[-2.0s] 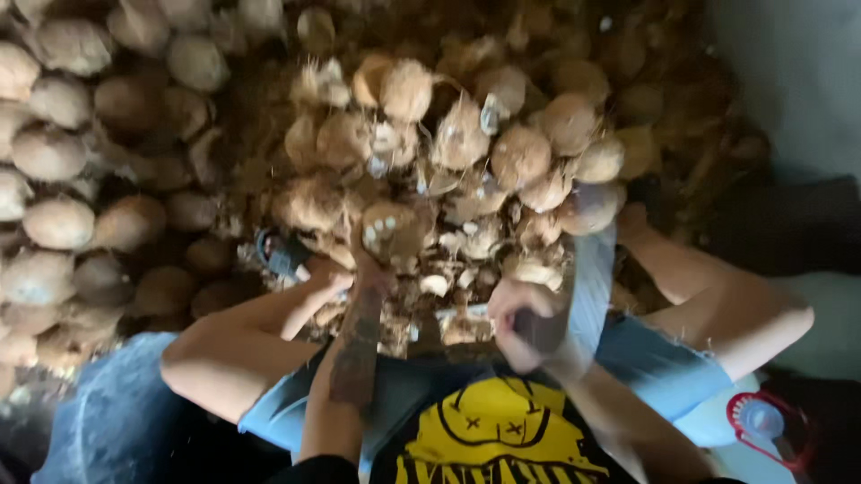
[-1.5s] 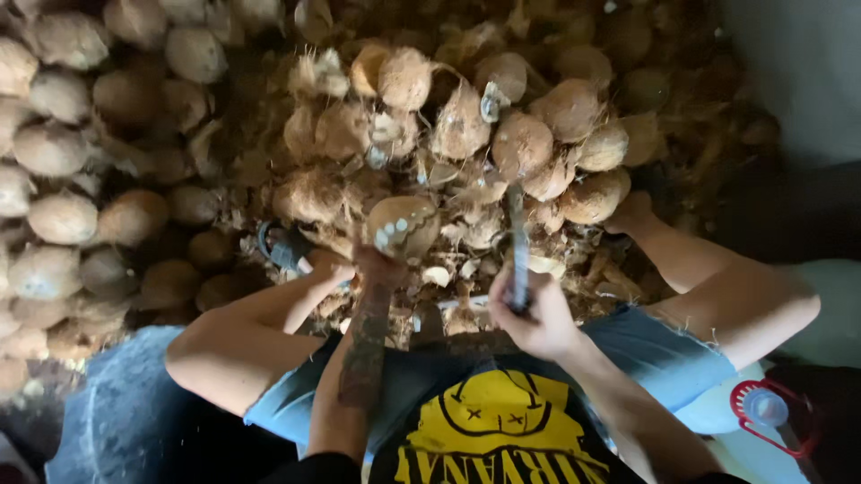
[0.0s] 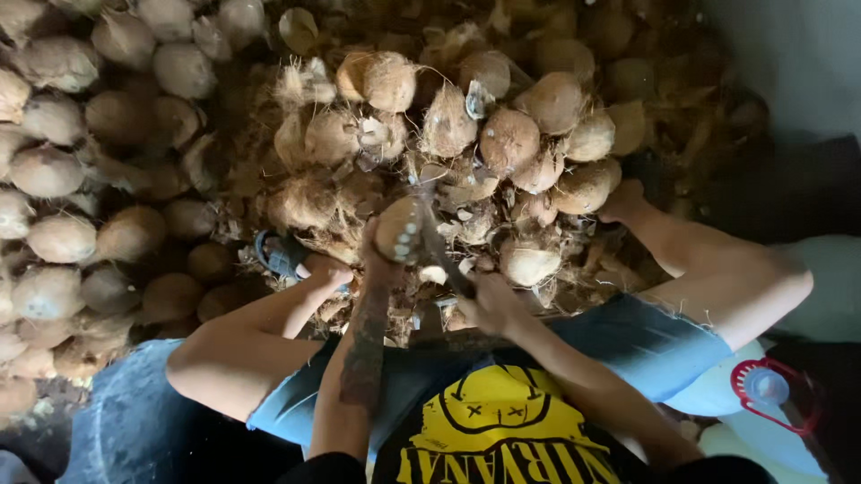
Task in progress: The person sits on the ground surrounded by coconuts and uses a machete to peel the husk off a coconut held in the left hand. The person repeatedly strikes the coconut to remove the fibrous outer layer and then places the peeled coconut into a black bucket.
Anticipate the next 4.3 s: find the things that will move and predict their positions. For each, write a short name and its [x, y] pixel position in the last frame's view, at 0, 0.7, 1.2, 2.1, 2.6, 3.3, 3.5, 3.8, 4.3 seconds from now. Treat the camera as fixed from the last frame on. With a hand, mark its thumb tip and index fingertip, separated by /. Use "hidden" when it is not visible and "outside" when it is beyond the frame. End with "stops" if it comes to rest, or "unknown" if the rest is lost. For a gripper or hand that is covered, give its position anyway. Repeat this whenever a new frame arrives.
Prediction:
curved machete: [441, 249] [482, 276] [517, 285] [596, 306] [529, 243] [480, 300] [506, 271] [551, 335] [471, 239]
tan peeled coconut with white spots: [401, 231] [406, 240] [399, 239] [405, 236] [405, 234] [408, 239] [405, 251] [419, 241] [409, 227]
left hand: [375, 222]/[398, 221] [376, 226]/[401, 223] [359, 228]/[389, 218] [376, 224]/[404, 222] [373, 223]/[400, 216] [382, 219]/[406, 221] [374, 218]/[404, 214] [411, 224]/[412, 223] [384, 222]/[407, 211]
right hand: [459, 323]/[463, 312] [481, 314]/[490, 330] [474, 322]/[487, 334] [513, 287]/[529, 298] [489, 300]/[490, 303] [481, 301]/[491, 285] [499, 296]/[502, 306] [493, 310]/[496, 304] [459, 328]/[469, 342]

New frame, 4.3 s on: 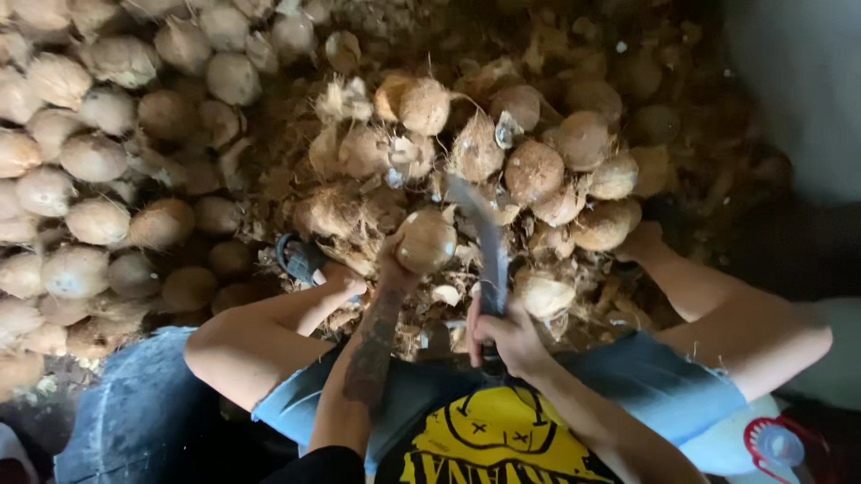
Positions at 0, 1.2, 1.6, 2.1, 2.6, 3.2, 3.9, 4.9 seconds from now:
curved machete: [487, 255] [457, 285] [552, 377] [510, 318] [461, 317] [493, 284] [502, 279] [470, 297]
left hand: [402, 233]/[423, 225] [386, 239]/[416, 231] [388, 235]/[417, 229] [406, 233]/[430, 241] [417, 233]/[434, 241] [403, 233]/[430, 238] [378, 229]/[406, 224] [381, 227]/[406, 224]
right hand: [469, 341]/[477, 355] [469, 354]/[485, 363] [487, 341]/[477, 340] [484, 334]/[487, 345] [482, 343]/[480, 336] [488, 325]/[505, 333] [485, 328]/[496, 339] [470, 334]/[488, 346]

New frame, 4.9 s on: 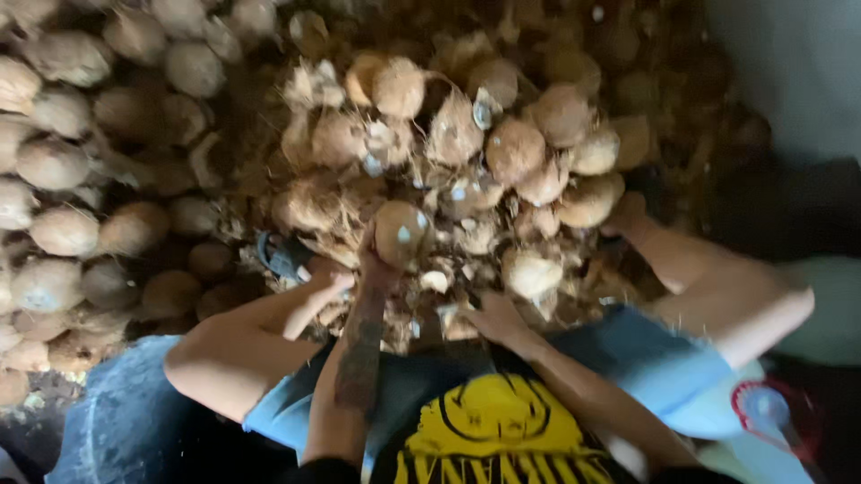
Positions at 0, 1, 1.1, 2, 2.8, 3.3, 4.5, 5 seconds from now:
curved machete: [464, 285] [536, 337] [557, 378] [455, 262] [476, 281] [555, 364] [497, 269] [463, 276]
tan peeled coconut with white spots: [401, 233] [398, 224] [397, 230] [406, 223] [401, 231] [415, 237] [406, 237] [416, 240]
left hand: [369, 220]/[395, 215] [364, 220]/[391, 214] [364, 220]/[391, 215] [372, 207]/[405, 198] [364, 219]/[390, 211] [382, 220]/[414, 219] [378, 218]/[403, 214] [382, 219]/[413, 217]
right hand: [466, 322]/[484, 333] [487, 365]/[490, 362] [477, 347]/[477, 349] [466, 331]/[473, 334] [479, 320]/[486, 315] [491, 340]/[502, 290] [491, 327]/[498, 332] [474, 336]/[482, 346]

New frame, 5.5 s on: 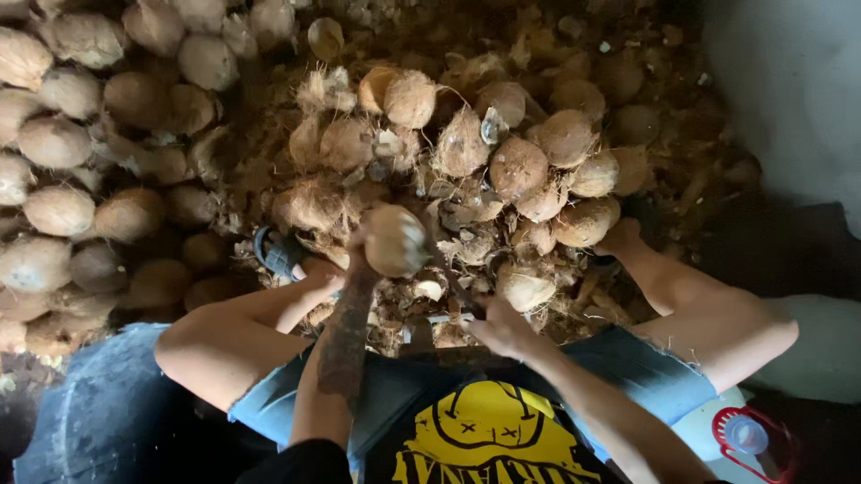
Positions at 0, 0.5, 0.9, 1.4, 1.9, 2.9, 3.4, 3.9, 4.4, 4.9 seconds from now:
curved machete: [451, 276] [576, 351] [461, 264] [451, 285] [538, 263] [485, 270] [502, 278] [480, 244] [525, 109] hidden
tan peeled coconut with white spots: [394, 241] [409, 270] [395, 253] [409, 257] [392, 244] [408, 250] [411, 254] [403, 244] [391, 236] [262, 223]
left hand: [365, 217]/[412, 219] [383, 239]/[423, 240] [369, 236]/[398, 221] [377, 234]/[396, 237] [371, 224]/[401, 226] [383, 227]/[399, 221] [384, 232]/[409, 235] [370, 230]/[395, 227] [358, 226]/[381, 219] [225, 234]/[251, 212]
right hand: [474, 342]/[477, 345] [494, 352]/[489, 363] [466, 334]/[477, 346] [465, 341]/[473, 327] [492, 331]/[503, 341] [485, 321]/[495, 321] [485, 322]/[485, 302] [479, 302]/[491, 305] [522, 152]/[545, 129] [443, 133]/[451, 134]

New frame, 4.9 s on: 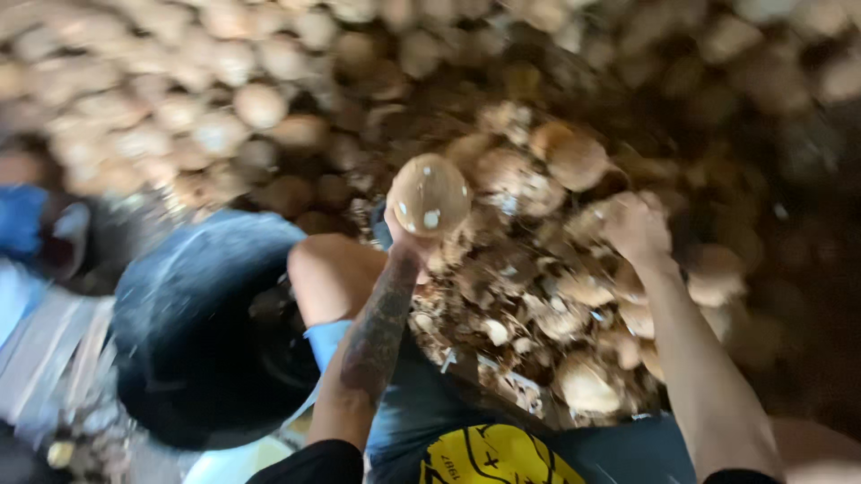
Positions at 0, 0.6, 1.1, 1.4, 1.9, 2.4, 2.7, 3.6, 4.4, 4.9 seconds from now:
curved machete: hidden hidden hidden hidden hidden hidden [689, 258] [715, 278] [564, 367] [555, 360]
tan peeled coconut with white spots: [430, 196] [178, 262] [297, 278] [304, 276] [287, 270] hidden hidden hidden hidden hidden
left hand: [396, 188]/[422, 183] [153, 252]/[187, 234] [253, 277]/[279, 271] [253, 285]/[290, 275] [223, 258]/[255, 246] [307, 80]/[355, 90] [514, 169]/[527, 198] [539, 267]/[534, 254] [510, 257]/[508, 274] [505, 245]/[500, 267]
right hand: [608, 209]/[613, 214] [201, 238]/[221, 230] [293, 263]/[307, 266] [301, 258]/[323, 254] [262, 240]/[280, 219] [579, 181]/[585, 158] [668, 292]/[691, 283] [671, 314]/[684, 310] [535, 369]/[534, 376] [528, 374]/[533, 366]

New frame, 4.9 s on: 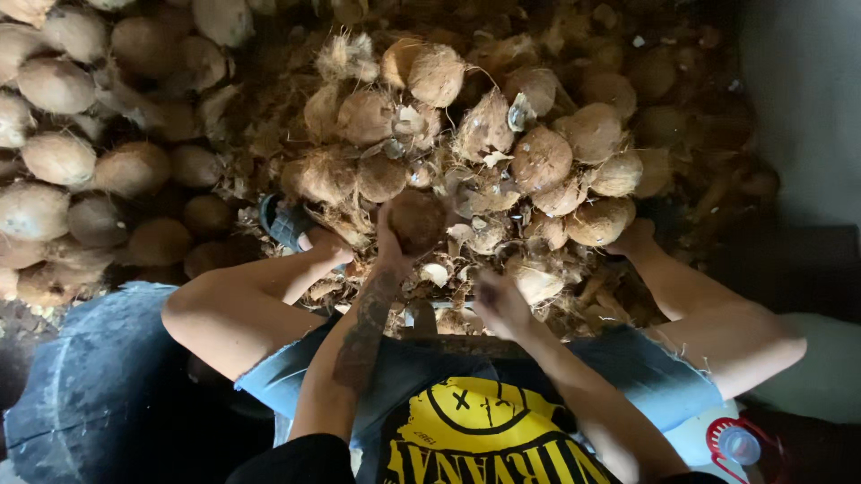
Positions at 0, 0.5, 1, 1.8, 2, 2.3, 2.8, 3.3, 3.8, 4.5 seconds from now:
curved machete: [487, 285] [539, 334] [538, 139] [555, 127] [555, 127] [555, 127] [555, 127] [555, 124] [542, 204] [475, 306]
dark brown coconut: [413, 222] [426, 234] [413, 225] [415, 214] [393, 217] [379, 212] [413, 200] [435, 212] [423, 223] [427, 220]
left hand: [394, 197]/[405, 215] [411, 208]/[428, 217] [392, 202]/[414, 205] [378, 200]/[404, 194] [363, 202]/[372, 210] [343, 205]/[366, 199] [375, 193]/[404, 183] [400, 189]/[432, 182] [399, 202]/[425, 205] [412, 202]/[429, 201]
right hand: [470, 310]/[473, 298] [481, 319]/[484, 322] [521, 203]/[533, 199] [452, 248]/[452, 238] [455, 308]/[456, 308] [505, 254]/[510, 257] [619, 55]/[616, 71] [532, 173]/[545, 162] [488, 288]/[500, 294] [462, 338]/[471, 348]

